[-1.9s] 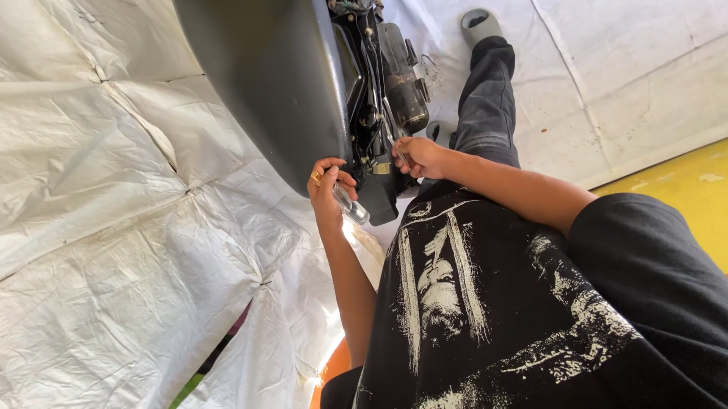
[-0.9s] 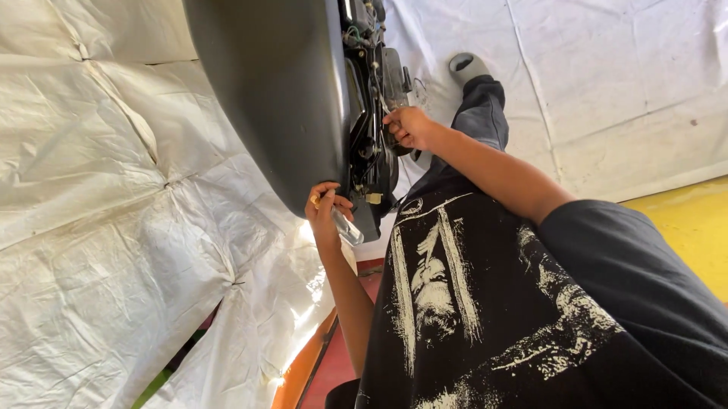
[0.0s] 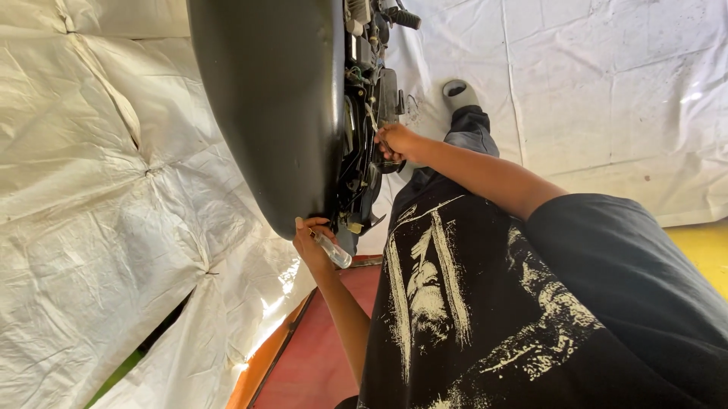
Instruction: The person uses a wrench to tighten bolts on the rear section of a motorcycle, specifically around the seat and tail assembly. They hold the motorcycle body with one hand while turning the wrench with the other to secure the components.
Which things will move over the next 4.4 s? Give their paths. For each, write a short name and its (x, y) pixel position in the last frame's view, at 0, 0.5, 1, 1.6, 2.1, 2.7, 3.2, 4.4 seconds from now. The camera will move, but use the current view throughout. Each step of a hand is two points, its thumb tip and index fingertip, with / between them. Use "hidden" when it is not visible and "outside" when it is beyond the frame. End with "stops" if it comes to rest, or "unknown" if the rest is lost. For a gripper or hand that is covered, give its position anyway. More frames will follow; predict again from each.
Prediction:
clear spray bottle with gold top: (332, 250) (330, 231) (329, 220) stops
slim toothbrush-like tool: (374, 124) (370, 118) (370, 103) (371, 104) (368, 108) (368, 104) (371, 104) (379, 81)
left hand: (293, 221)/(322, 220) (287, 200)/(316, 202) (284, 190)/(315, 193) stops
right hand: (383, 132)/(376, 140) (376, 126)/(371, 134) (377, 113)/(371, 119) (377, 111)/(372, 119) (372, 114)/(367, 123) (371, 110)/(365, 119) (378, 114)/(373, 122) (385, 75)/(386, 89)

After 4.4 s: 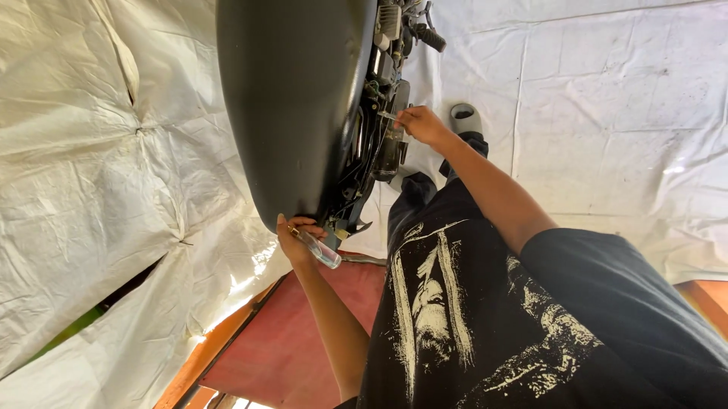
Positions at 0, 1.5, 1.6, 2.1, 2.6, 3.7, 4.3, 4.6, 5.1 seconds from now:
clear spray bottle with gold top: (320, 249) (317, 242) (317, 241) (370, 213) (369, 186) (327, 228) stops
slim toothbrush-like tool: (392, 117) (386, 113) (387, 116) (380, 122) (375, 127) (370, 115) (378, 113) (376, 120) (388, 119)
left hand: (276, 217)/(309, 220) (271, 213)/(303, 215) (272, 215)/(302, 215) (344, 167)/(370, 184) (359, 139)/(374, 157) (330, 184)/(282, 161) stops
right hand: (400, 113)/(398, 126) (396, 113)/(386, 118) (398, 120)/(388, 126) (387, 122)/(379, 134) (390, 135)/(383, 129) (388, 125)/(375, 119) (397, 128)/(385, 125) (398, 133)/(382, 126) (403, 126)/(391, 117)

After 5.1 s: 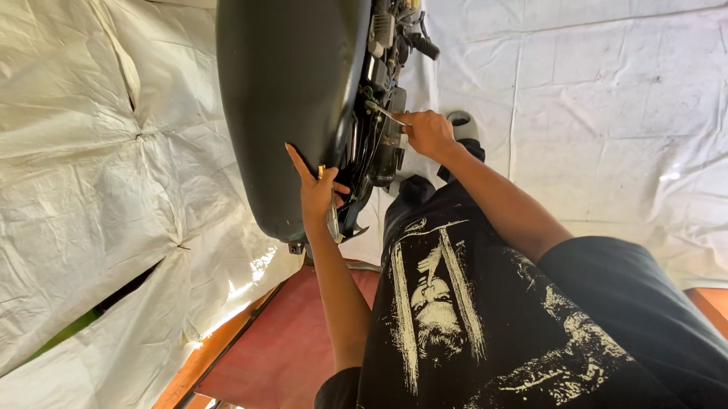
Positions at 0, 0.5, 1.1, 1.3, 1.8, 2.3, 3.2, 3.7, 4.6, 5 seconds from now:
slim toothbrush-like tool: (389, 116) (380, 106) (380, 123) (372, 131) (373, 114) (363, 121) (381, 110) (380, 127) (386, 130) (382, 121)
right hand: (403, 122)/(392, 114) (399, 116)/(384, 109) (398, 135)/(384, 128) (380, 143)/(371, 132) (385, 133)/(377, 124) (369, 141)/(364, 130) (395, 126)/(386, 115) (395, 142)/(385, 130) (403, 139)/(391, 129) (399, 136)/(389, 127)

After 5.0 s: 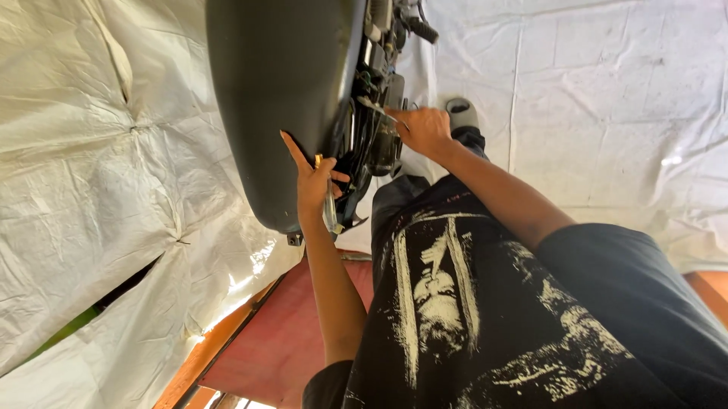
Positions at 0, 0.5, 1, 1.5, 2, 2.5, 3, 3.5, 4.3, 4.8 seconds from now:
clear spray bottle with gold top: (330, 206) (332, 208) (337, 198) (339, 177) (340, 156) (338, 149) (337, 144) (335, 154) (318, 223) (316, 223)
slim toothbrush-like tool: (383, 112) (382, 120) (386, 106) (385, 104) (387, 100) (378, 113) (378, 121) (374, 117) (369, 120) (360, 133)
left hand: (330, 162)/(286, 141) (334, 158)/(285, 137) (339, 145)/(291, 125) (342, 119)/(300, 99) (345, 101)/(299, 81) (342, 91)/(298, 69) (341, 85)/(295, 66) (336, 94)/(292, 69) (316, 195)/(278, 158) (313, 196)/(280, 159)
right hand: (401, 127)/(390, 118) (398, 133)/(387, 121) (397, 123)/(389, 110) (400, 123)/(393, 110) (398, 123)/(393, 109) (391, 132)/(385, 119) (385, 144)/(382, 129) (383, 133)/(378, 117) (380, 142)/(377, 131) (373, 152)/(368, 139)

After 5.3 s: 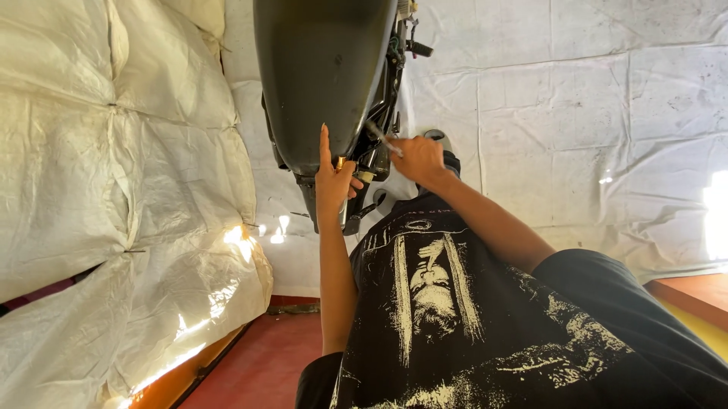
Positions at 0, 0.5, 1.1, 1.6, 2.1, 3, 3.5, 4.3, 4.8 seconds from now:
slim toothbrush-like tool: (384, 139) (379, 149) (379, 151) (384, 140) (388, 142) (382, 142) (387, 139) (401, 124) (403, 118)
right hand: (395, 155)/(389, 145) (392, 160)/(386, 153) (390, 162)/(385, 157) (398, 157)/(390, 149) (403, 154)/(393, 144) (398, 155)/(388, 145) (402, 151)/(395, 142) (412, 140)/(405, 130) (421, 130)/(412, 121)

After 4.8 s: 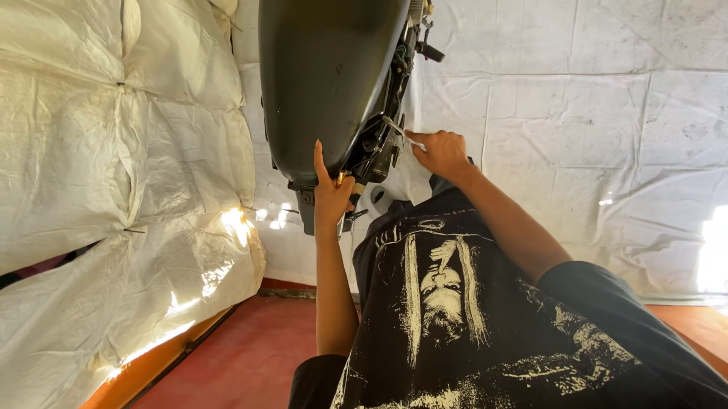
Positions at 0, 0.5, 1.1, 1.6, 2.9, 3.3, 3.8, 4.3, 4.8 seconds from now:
clear spray bottle with gold top: (341, 209) (359, 207) (393, 182) (397, 174) (398, 172) (398, 168) (393, 177) (393, 180) (393, 185)
slim toothbrush-like tool: (402, 132) (418, 109) (422, 74) (420, 64) (430, 73) (430, 62) (429, 66) (429, 60) (431, 68)
left hand: (346, 184)/(315, 149) (355, 175)/(316, 151) (383, 147)/(333, 138) (388, 141)/(337, 138) (394, 136)/(335, 134) (392, 134)/(334, 133) (383, 141)/(329, 142) (382, 146)/(329, 147) (381, 150)/(329, 150)
right hand: (418, 145)/(410, 135) (434, 119)/(424, 111) (429, 93)/(426, 87) (421, 75)/(419, 72) (437, 79)/(431, 76) (443, 74)/(437, 71) (444, 75)/(440, 72) (443, 73)/(438, 68) (445, 78)/(439, 75)

